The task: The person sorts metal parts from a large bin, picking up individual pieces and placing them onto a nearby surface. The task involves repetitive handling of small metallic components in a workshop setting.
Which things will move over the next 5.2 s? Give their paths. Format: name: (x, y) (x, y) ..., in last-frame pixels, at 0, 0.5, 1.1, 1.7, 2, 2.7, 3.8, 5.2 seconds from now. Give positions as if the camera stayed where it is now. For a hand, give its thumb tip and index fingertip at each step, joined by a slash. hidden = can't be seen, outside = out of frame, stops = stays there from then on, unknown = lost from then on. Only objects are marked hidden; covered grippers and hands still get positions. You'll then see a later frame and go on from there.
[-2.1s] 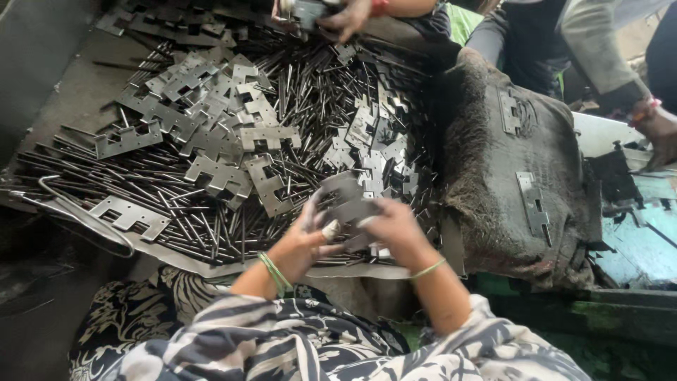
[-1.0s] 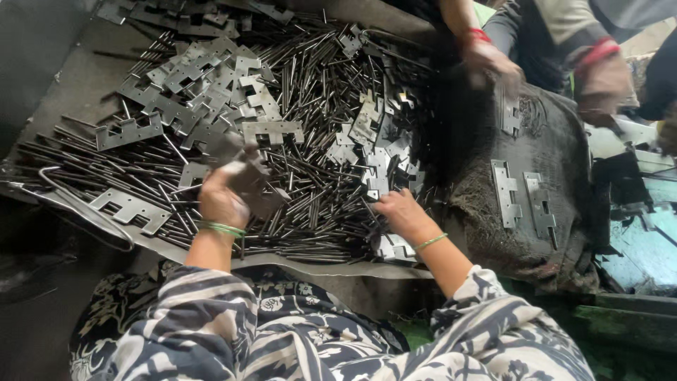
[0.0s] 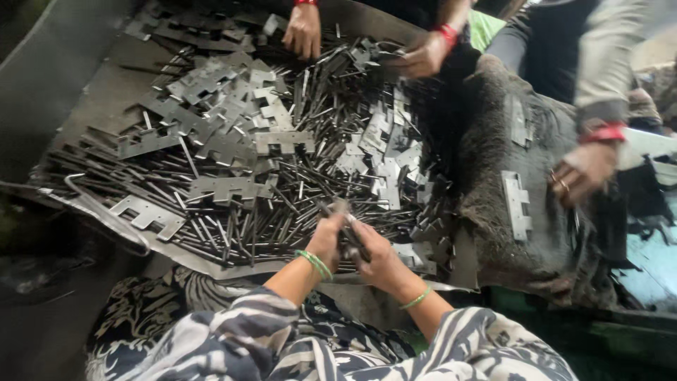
notched steel hinge plate: (345, 233) (570, 183) (550, 214) (550, 214) (550, 214) (550, 214) hidden hidden
notched steel hinge plate: (230, 189) (239, 183) (282, 170) (301, 212) (301, 196) (296, 213) (266, 188) (234, 198)
notched steel hinge plate: hidden hidden (396, 175) (434, 219) (431, 215) (417, 221) (385, 222) (394, 225)
left hand: (348, 209)/(352, 209) (264, 198)/(252, 181) (281, 160)/(281, 151) (300, 212)/(303, 210) (296, 202)/(305, 196) (290, 202)/(298, 197) (276, 200)/(259, 179) (237, 199)/(230, 190)
right hand: (353, 245)/(351, 216) (553, 207)/(569, 184) (387, 208)/(390, 192) (427, 228)/(420, 212) (437, 209)/(441, 196) (425, 201)/(421, 204) (392, 237)/(383, 208) (407, 237)/(402, 224)

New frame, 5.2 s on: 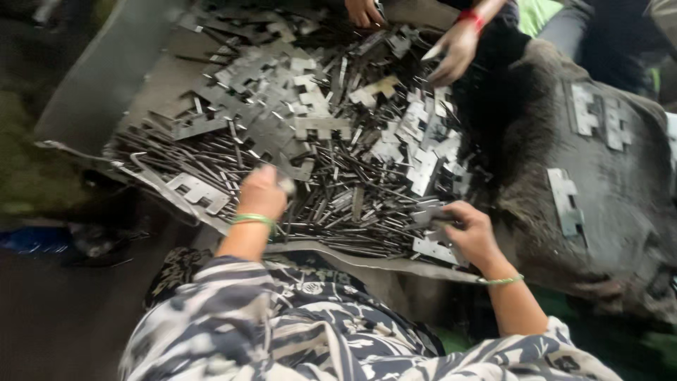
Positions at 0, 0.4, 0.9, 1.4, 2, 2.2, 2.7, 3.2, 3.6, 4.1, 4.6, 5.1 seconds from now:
notched steel hinge plate: (277, 182) (280, 180) (355, 213) hidden hidden hidden hidden hidden hidden hidden hidden hidden
notched steel hinge plate: (432, 217) (459, 218) (365, 211) (541, 164) (617, 220) stops
notched steel hinge plate: (198, 194) (198, 194) (198, 194) (206, 185) (315, 162) (294, 162) (349, 206) (299, 181) (362, 198) (659, 203) (637, 221) (637, 221)
notched steel hinge plate: (436, 249) (436, 249) (436, 249) (436, 249) (436, 249) (433, 250) (430, 246) (453, 205) (378, 218) hidden hidden hidden
notched steel hinge plate: hidden hidden hidden hidden hidden hidden (290, 169) (290, 169) (290, 169) (298, 158) (346, 171) (317, 182)
notched steel hinge plate: hidden hidden hidden hidden hidden hidden hidden hidden hidden (432, 180) (439, 168) (429, 196)
left hand: (280, 184)/(274, 175) (282, 197)/(281, 191) (344, 206)/(356, 201) (244, 200)/(233, 189) (286, 163)/(285, 162) (258, 145)/(267, 134) (354, 204)/(354, 200) (313, 168)/(317, 168) (371, 192)/(375, 198) (308, 168)/(303, 155) (355, 178)/(357, 172) (320, 198)/(320, 184)
right hand: (445, 231)/(440, 217) (473, 223)/(461, 216) (381, 227)/(378, 198) (532, 194)/(546, 171) (472, 239)/(469, 221) (438, 264)/(433, 239) (428, 254)/(429, 234) (463, 195)/(459, 181) (380, 226)/(374, 189) (627, 203)/(646, 188) (423, 203)/(431, 175) (453, 208)/(450, 185)

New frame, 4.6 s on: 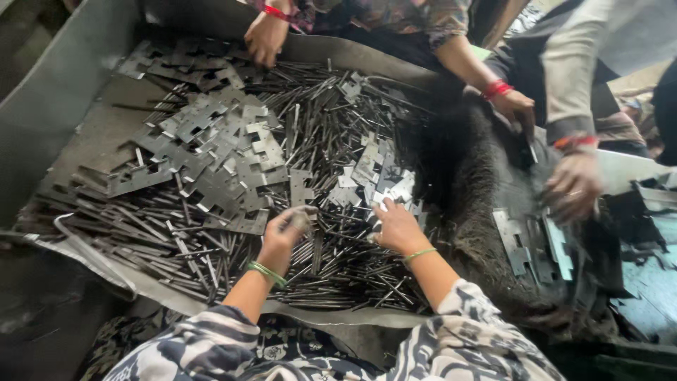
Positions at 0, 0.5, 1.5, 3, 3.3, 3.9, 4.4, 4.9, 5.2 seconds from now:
notched steel hinge plate: (301, 188) (301, 188) (301, 188) (305, 224) (304, 250) (303, 255) (438, 236) (569, 244) (573, 247)
notched steel hinge plate: (296, 220) (270, 228) (326, 229) (513, 214) (513, 214) (513, 214) hidden hidden hidden
notched steel hinge plate: (389, 199) (382, 228) (352, 245) hidden hidden hidden hidden hidden hidden
notched steel hinge plate: hidden hidden hidden (415, 252) (389, 270) (362, 221) hidden hidden hidden
left hand: (308, 221)/(310, 214) (276, 241)/(275, 227) (340, 221)/(333, 217) (306, 226)/(297, 218) (314, 246)/(315, 242) (314, 253)/(313, 228) (292, 228)/(282, 214) (260, 211)/(259, 191) (269, 210)/(260, 201)
right hand: (379, 234)/(383, 207) (406, 238)/(401, 215) (360, 254)/(358, 228) (413, 264)/(410, 241) (409, 264)/(402, 245) (363, 244)/(362, 210) (452, 246)/(446, 225) (571, 237)/(574, 221) (453, 258)/(452, 253)

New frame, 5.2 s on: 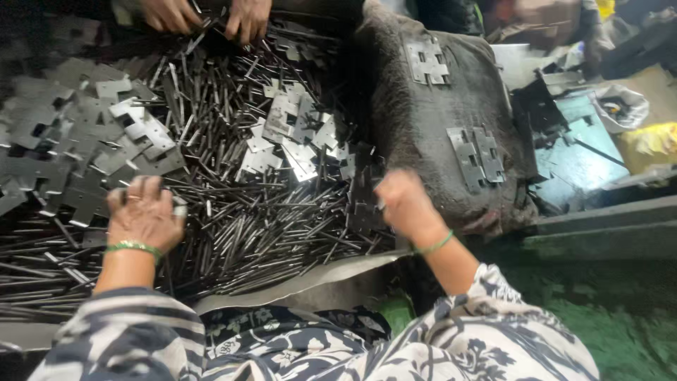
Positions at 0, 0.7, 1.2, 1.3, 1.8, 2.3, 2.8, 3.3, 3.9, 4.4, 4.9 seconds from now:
notched steel hinge plate: (153, 199) (247, 229) (219, 223) (215, 235) hidden hidden hidden hidden hidden hidden hidden
notched steel hinge plate: hidden (340, 223) (309, 210) (289, 216) (283, 231) (325, 230) (367, 183) (443, 161) stops
notched steel hinge plate: hidden hidden hidden hidden hidden (119, 203) (223, 251) (225, 258) (86, 277) (180, 270) (191, 264)
notched steel hinge plate: hidden hidden hidden hidden hidden hidden hidden hidden (356, 187) (298, 256) (317, 250)
left hand: (177, 207)/(163, 201) (235, 230)/(231, 226) (231, 232)/(233, 224) (236, 229)/(242, 217) (223, 224)/(164, 185) (149, 220)/(141, 193) (215, 257)/(223, 233) (226, 259)/(229, 248) (112, 289)/(88, 238) (191, 274)/(196, 269) (204, 255)/(207, 241)
right hand: (384, 200)/(382, 195) (351, 234)/(337, 216) (332, 220)/(326, 195) (312, 226)/(306, 198) (306, 234)/(295, 206) (342, 230)/(332, 209) (369, 193)/(366, 174) (382, 189)/(376, 174) (364, 194)/(367, 185) (317, 270)/(307, 247) (331, 235)/(320, 231)

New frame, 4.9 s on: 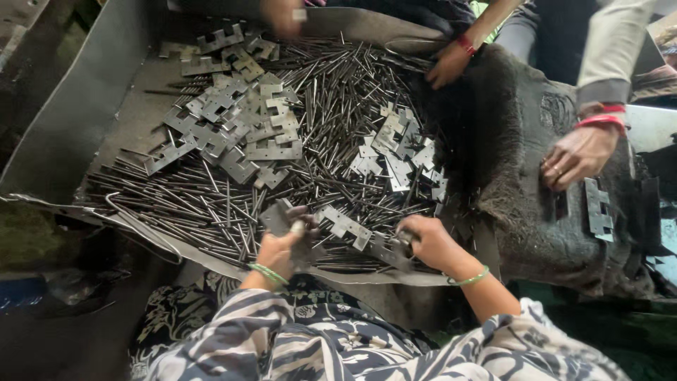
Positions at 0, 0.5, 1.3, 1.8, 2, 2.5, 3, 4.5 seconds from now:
notched steel hinge plate: (286, 228) (279, 241) (319, 243) hidden hidden hidden hidden hidden
notched steel hinge plate: (389, 250) (344, 258) (381, 212) (463, 190) (580, 169) (556, 203) hidden hidden
notched steel hinge plate: (344, 226) (344, 226) (337, 227) (333, 228) (328, 227) (265, 206) (307, 226) hidden
notched steel hinge plate: hidden hidden hidden hidden hidden (437, 214) (401, 228) (471, 217)
left hand: (298, 223)/(302, 212) (283, 224)/(286, 214) (314, 232)/(330, 217) (357, 253)/(365, 213) (332, 242)/(352, 218) (273, 188)/(275, 180) (315, 223)/(314, 220) (250, 200)/(245, 175)
right hand: (407, 239)/(397, 232) (369, 264)/(366, 240) (380, 223)/(379, 194) (473, 199)/(469, 185) (564, 192)/(583, 162) (435, 234)/(449, 199) (416, 229)/(412, 215) (488, 233)/(482, 212)

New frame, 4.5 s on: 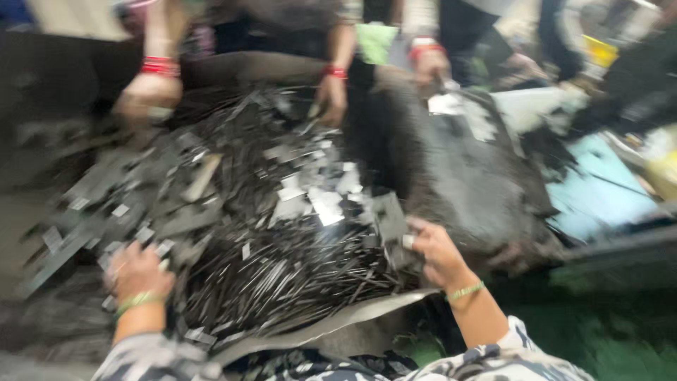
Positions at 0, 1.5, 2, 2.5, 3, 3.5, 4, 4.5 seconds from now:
notched steel hinge plate: hidden (167, 320) (170, 324) (174, 325) (260, 277) (214, 279) (302, 262) hidden
notched steel hinge plate: hidden (294, 295) (288, 295) (278, 299) (314, 287) (308, 270) (313, 269) (442, 193)
left hand: (165, 276)/(151, 250) (167, 327)/(173, 281) (172, 309)/(179, 290) (189, 303)/(189, 294) (269, 267)/(266, 263) (237, 275)/(242, 268) (289, 308)/(282, 280) (247, 315)/(236, 302)
right hand: (407, 239)/(398, 220) (319, 282)/(295, 272) (312, 284)/(292, 269) (305, 281)/(283, 269) (335, 268)/(326, 256) (325, 260)/(316, 233) (346, 266)/(328, 246) (438, 200)/(434, 185)

